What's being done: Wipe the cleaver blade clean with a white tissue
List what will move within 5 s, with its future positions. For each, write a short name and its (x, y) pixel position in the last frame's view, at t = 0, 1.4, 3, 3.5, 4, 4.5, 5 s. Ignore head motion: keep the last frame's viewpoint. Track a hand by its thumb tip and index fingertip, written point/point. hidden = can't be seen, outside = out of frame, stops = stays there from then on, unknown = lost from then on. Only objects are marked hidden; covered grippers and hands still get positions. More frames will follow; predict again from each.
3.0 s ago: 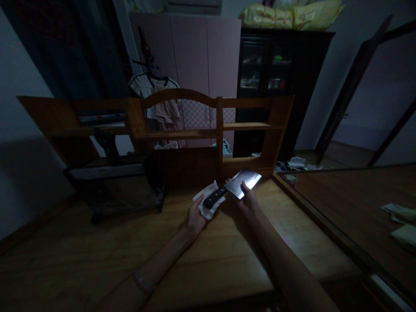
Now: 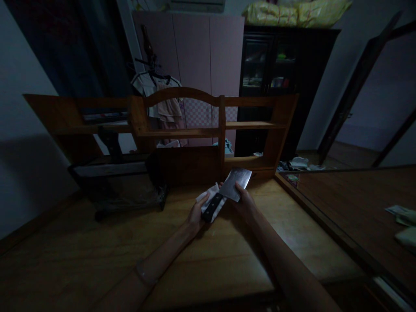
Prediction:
steel cleaver with black handle: (231, 190) (234, 188) (246, 183) (246, 185) (244, 184) stops
white tissue: (211, 202) (219, 202) (221, 203) (204, 198) (209, 203) (213, 207) (208, 204)
left hand: (211, 194)/(216, 193) (221, 206)/(226, 193) (221, 208)/(232, 200) (202, 193)/(205, 195) unknown
right hand: (234, 182)/(227, 181) (236, 183)/(229, 182) (251, 182)/(242, 177) (252, 183)/(244, 176) (250, 183)/(242, 177) (249, 179)/(240, 176) (246, 177)/(236, 174)

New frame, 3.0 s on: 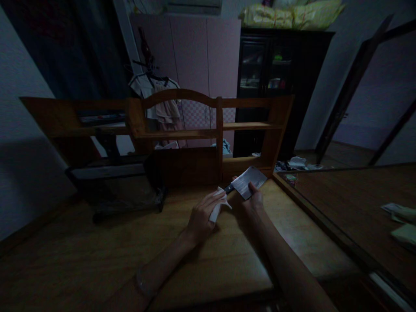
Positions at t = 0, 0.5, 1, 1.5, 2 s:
white tissue: (219, 204) (203, 199) (208, 204) (212, 208) (207, 205)
left hand: (219, 208)/(230, 201) (200, 194)/(204, 196) unknown

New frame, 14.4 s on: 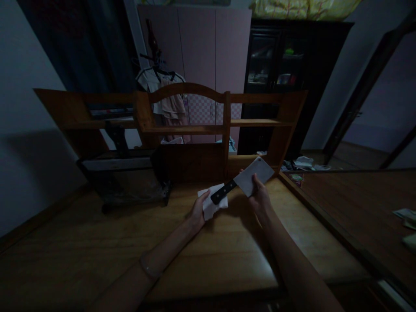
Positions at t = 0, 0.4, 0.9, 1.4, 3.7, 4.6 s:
steel cleaver with black handle: (246, 179) (246, 180) (241, 183) (236, 185) (240, 178) (243, 178)
white tissue: (212, 202) (212, 200) (215, 202) (212, 204) (217, 212) (231, 225)
left hand: (212, 193)/(216, 191) (209, 193)/(213, 186) (211, 191)/(217, 188) (206, 190)/(214, 190) (218, 213)/(228, 204) (230, 227)/(235, 217)
right hand: (253, 175)/(246, 171) (251, 175)/(245, 171) (246, 176)/(240, 173) (241, 178)/(235, 175) (245, 173)/(242, 170) (249, 173)/(245, 172)

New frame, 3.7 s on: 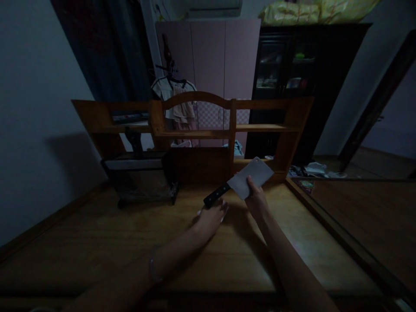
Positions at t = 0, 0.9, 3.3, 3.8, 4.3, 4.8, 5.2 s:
steel cleaver with black handle: (243, 181) (246, 182) (251, 175) (241, 169) (240, 188) stops
white tissue: (220, 213) (232, 226) (227, 245) (215, 213) (207, 191) (227, 203) (223, 200)
left hand: (221, 214)/(231, 207) (231, 228)/(237, 219) (228, 247)/(230, 242) unknown
right hand: (248, 177)/(245, 173) (252, 177)/(248, 176) (253, 171)/(252, 169) (245, 165)/(243, 164) (245, 180)/(241, 179) stops

